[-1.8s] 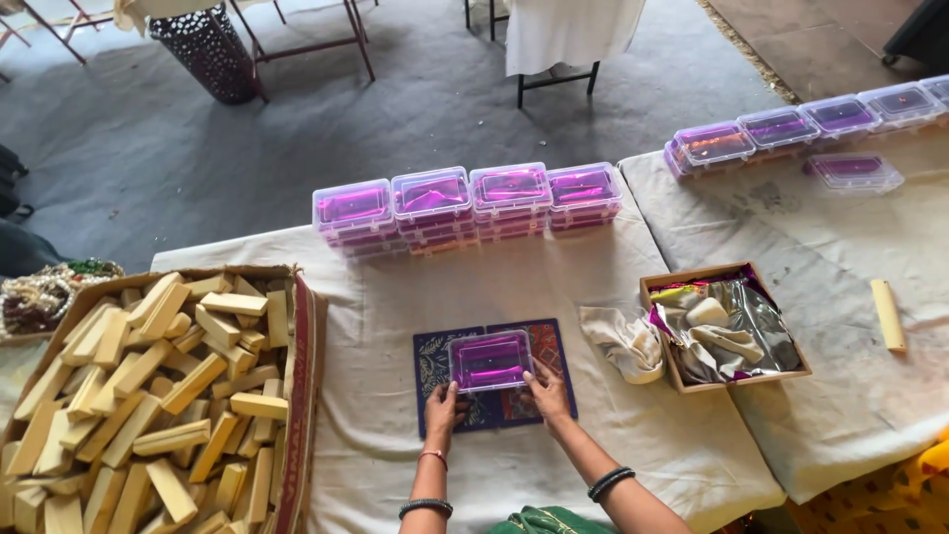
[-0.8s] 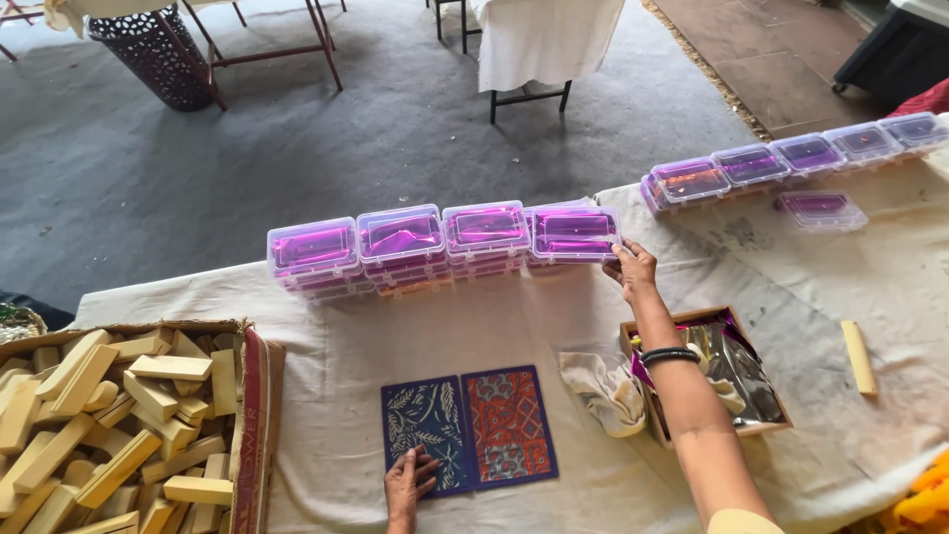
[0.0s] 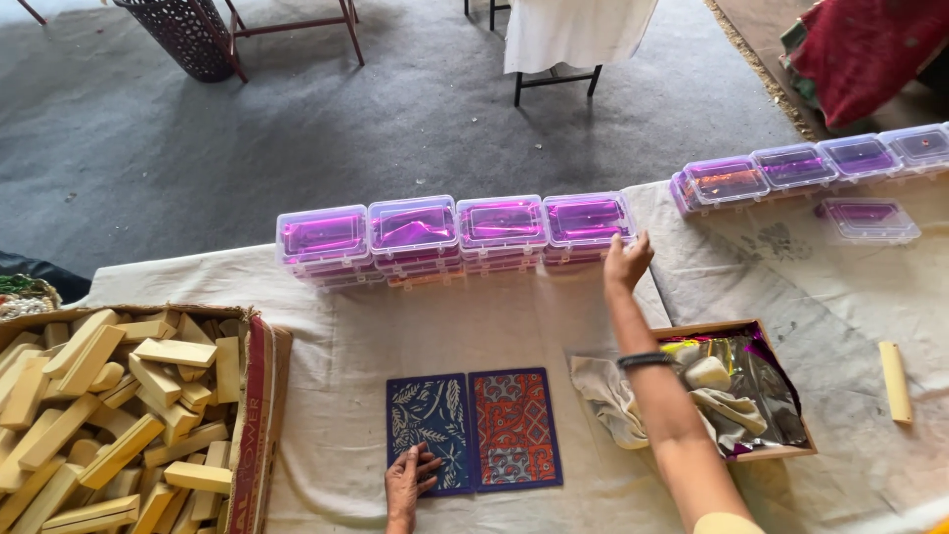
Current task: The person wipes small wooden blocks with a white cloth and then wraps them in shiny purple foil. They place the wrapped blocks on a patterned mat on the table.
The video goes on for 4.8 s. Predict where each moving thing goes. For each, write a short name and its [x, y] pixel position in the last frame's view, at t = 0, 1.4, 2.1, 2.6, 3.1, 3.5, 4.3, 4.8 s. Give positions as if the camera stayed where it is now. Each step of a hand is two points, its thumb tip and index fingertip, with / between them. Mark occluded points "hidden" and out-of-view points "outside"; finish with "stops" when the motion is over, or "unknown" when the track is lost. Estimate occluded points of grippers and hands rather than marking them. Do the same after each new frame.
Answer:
clear plastic box with purple foil contents: [586, 220] [553, 288] stops
white wiping cloth: [608, 398] [608, 398] [608, 398] [608, 398] [608, 398] [610, 389] [624, 387] [628, 390]
right hand: [614, 232]/[647, 227] [599, 494]/[608, 468] [596, 488]/[606, 464] [605, 475]/[617, 453] [611, 461]/[617, 431] [617, 401]/[610, 388] [604, 422]/[613, 409] [609, 420]/[616, 406]

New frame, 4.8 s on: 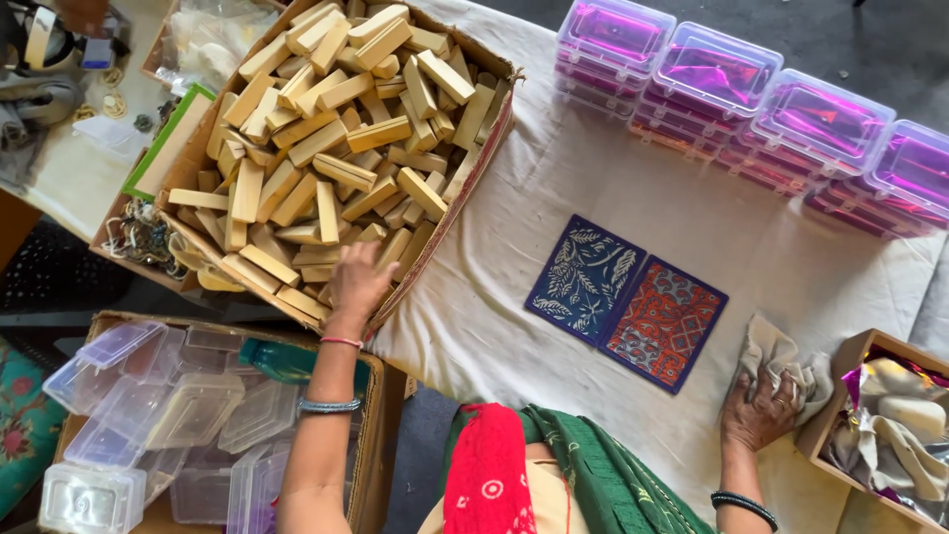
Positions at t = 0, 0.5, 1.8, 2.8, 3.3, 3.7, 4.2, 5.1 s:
white wiping cloth: [786, 365] [796, 357] [616, 336] [656, 302] [654, 351] [661, 300] [669, 313] [635, 345]
small wooden block: hidden [423, 243] [621, 316] [625, 321] [623, 310] [637, 323] [641, 332] [626, 316]
left hand: [397, 268]/[377, 245] [423, 241]/[430, 228] [603, 306]/[626, 310] [617, 295]/[645, 305] [615, 292]/[635, 306] [631, 305]/[648, 317] [650, 316]/[642, 336] [616, 291]/[638, 289]
right hand: [744, 376]/[759, 370] [765, 372]/[783, 364] [620, 362]/[624, 354] [639, 309]/[651, 296] [643, 343]/[652, 330] [656, 296]/[666, 283] [657, 307]/[663, 300] [626, 344]/[637, 325]

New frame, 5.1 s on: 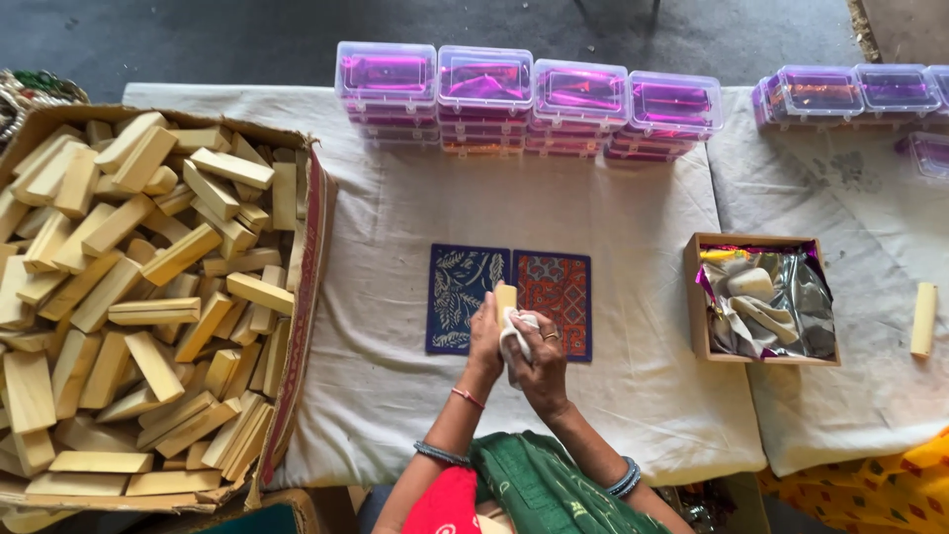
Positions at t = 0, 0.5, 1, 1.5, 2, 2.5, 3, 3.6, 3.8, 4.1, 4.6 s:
white wiping cloth: [516, 335] [544, 301] [506, 341] [523, 314] [492, 316] [517, 336] [503, 303] [526, 329] [523, 304] [531, 303] [497, 340]
small wooden block: [506, 309] [509, 326] [497, 312] [509, 349] [484, 322] [489, 320] [496, 334] [512, 323] [515, 328] [502, 323] [487, 300]
left hand: [486, 292]/[505, 280] [502, 299]/[524, 304] [480, 293]/[505, 297] [511, 312]/[529, 326] [472, 297]/[494, 300] [476, 295]/[498, 287] [483, 293]/[506, 292] [496, 296]/[525, 315] [505, 302]/[522, 331] [495, 298]/[519, 311] [477, 292]/[499, 299]
right hand: [511, 336]/[513, 315] [548, 281]/[543, 272] [497, 359]/[499, 342] [527, 307]/[524, 297] [497, 331]/[499, 316] [519, 345]/[522, 327] [501, 312]/[503, 296] [535, 329]/[535, 313] [523, 307]/[526, 291] [531, 284]/[525, 281] [494, 361]/[498, 340]

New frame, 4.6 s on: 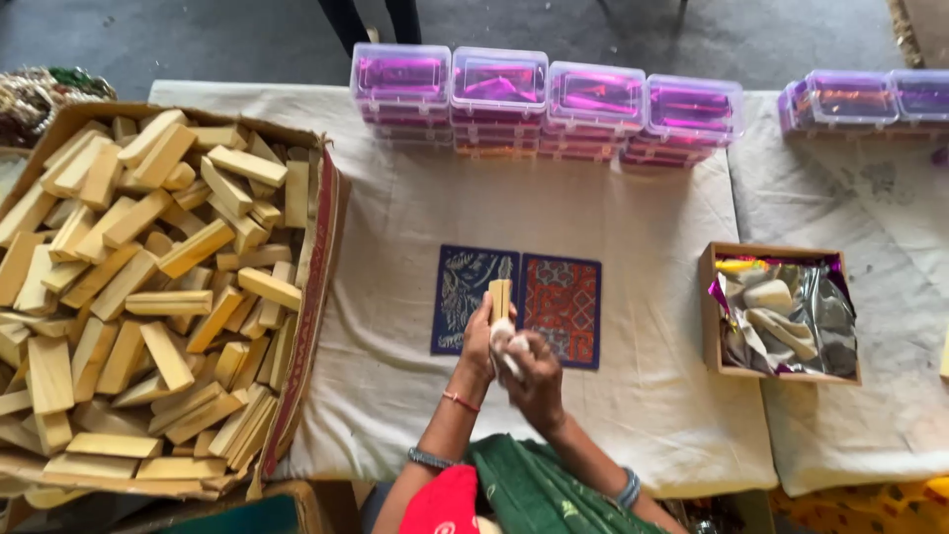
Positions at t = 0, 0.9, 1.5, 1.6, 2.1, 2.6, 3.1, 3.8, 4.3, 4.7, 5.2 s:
white wiping cloth: [507, 346] [528, 317] [519, 325] [509, 359] [523, 336] [575, 326] [517, 331] [507, 360] [531, 307] [547, 320] [513, 365]
small wooden block: [500, 306] [524, 309] [506, 306] [490, 304] [506, 316] [514, 298] [514, 308] [500, 312] [522, 329] [522, 330] [501, 314]
left hand: [489, 297]/[512, 306] [512, 294]/[529, 300] [492, 284]/[507, 275] [478, 284]/[489, 279] [492, 296]/[501, 301] [483, 292]/[492, 277] [497, 298]/[524, 282] [471, 289]/[506, 282] [509, 301]/[534, 324] [521, 307]/[529, 315] [504, 299]/[510, 288]
right hand: [503, 366]/[507, 346] [528, 316]/[531, 296] [519, 321]/[520, 314] [508, 354]/[509, 344] [518, 330]/[528, 319] [598, 301]/[594, 288] [527, 343]/[540, 316] [503, 373]/[502, 352] [531, 306]/[536, 288] [550, 291]/[539, 294] [510, 347]/[512, 344]

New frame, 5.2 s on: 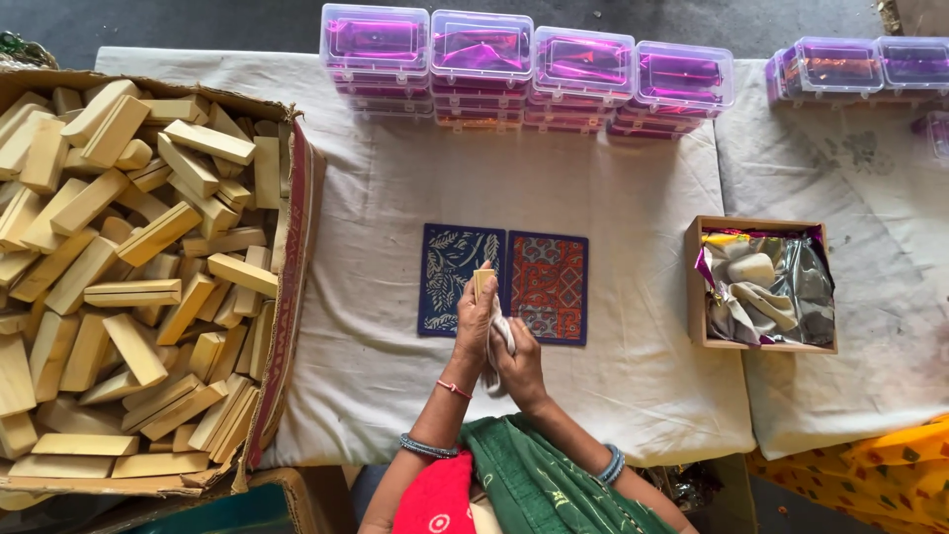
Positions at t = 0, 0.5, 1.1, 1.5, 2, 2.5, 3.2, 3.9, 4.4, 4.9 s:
white wiping cloth: [497, 346] [570, 329] [635, 316] [636, 319] [633, 321] [632, 313] [631, 310] [593, 290] [510, 276] [506, 283]
small wooden block: [483, 292] [491, 297] [532, 265] [556, 254] [544, 249] stops
small wooden block: [243, 274] [243, 274] [243, 274] [243, 274] [243, 274] [243, 274] [252, 249] [444, 283] [499, 308] [511, 278]
left hand: [487, 277]/[492, 265] [497, 310]/[482, 277] [521, 275]/[535, 253] [543, 268]/[559, 242] [384, 308]/[381, 288] [233, 285]/[220, 281] [270, 258]/[220, 242] [422, 269]/[449, 276] [484, 286]/[514, 290] [475, 277]/[508, 281]
right hand: [494, 328]/[496, 324] [576, 314]/[585, 314] [619, 320]/[645, 305] [619, 322]/[643, 309] [616, 321]/[639, 307] [616, 316]/[640, 306] [613, 321]/[641, 302] [597, 278]/[605, 282] [508, 284]/[514, 265] [495, 303]/[502, 277]

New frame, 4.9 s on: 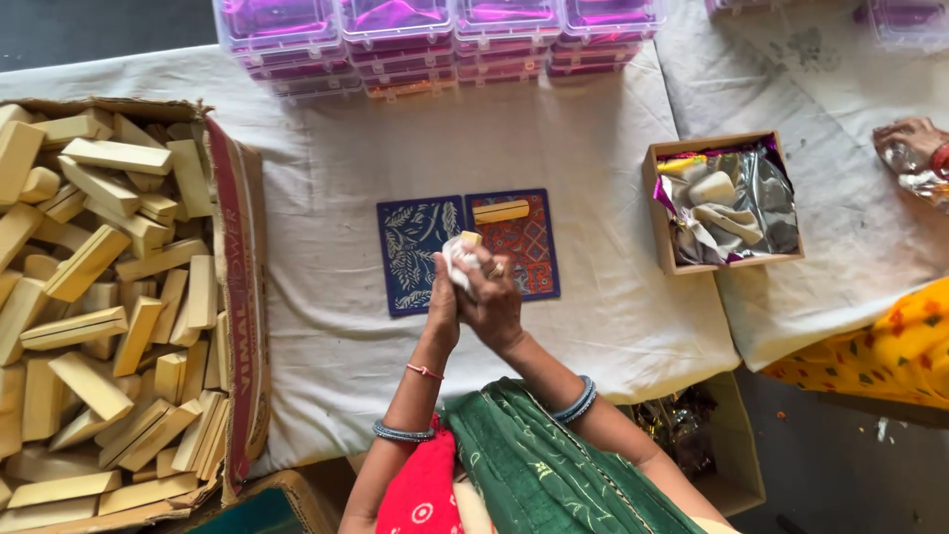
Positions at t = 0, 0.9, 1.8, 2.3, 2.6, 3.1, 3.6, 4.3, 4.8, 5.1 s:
white wiping cloth: [460, 263] [469, 252] [459, 309] [462, 233] [444, 306] [473, 269] [448, 311] [492, 301] [462, 336] [477, 335]
small wooden block: [467, 255] [465, 285] [426, 268] [464, 283] [434, 266] [470, 294] [434, 276] [479, 309] [438, 280] [447, 295]
left hand: [431, 261]/[467, 257] [448, 265]/[475, 274] [412, 257]/[425, 252] [451, 266]/[465, 255] [419, 267]/[437, 259] [466, 272]/[485, 269] [410, 262]/[442, 259] [475, 281]/[493, 291] [421, 269]/[423, 246] [431, 274]/[442, 268]
right hand: [452, 285]/[454, 257] [468, 270]/[469, 248] [462, 304]/[464, 296] [461, 244]/[468, 225] [450, 326]/[449, 298] [466, 273]/[481, 237] [455, 341]/[442, 308] [482, 260]/[475, 257] [460, 332]/[459, 302] [477, 315]/[475, 296]

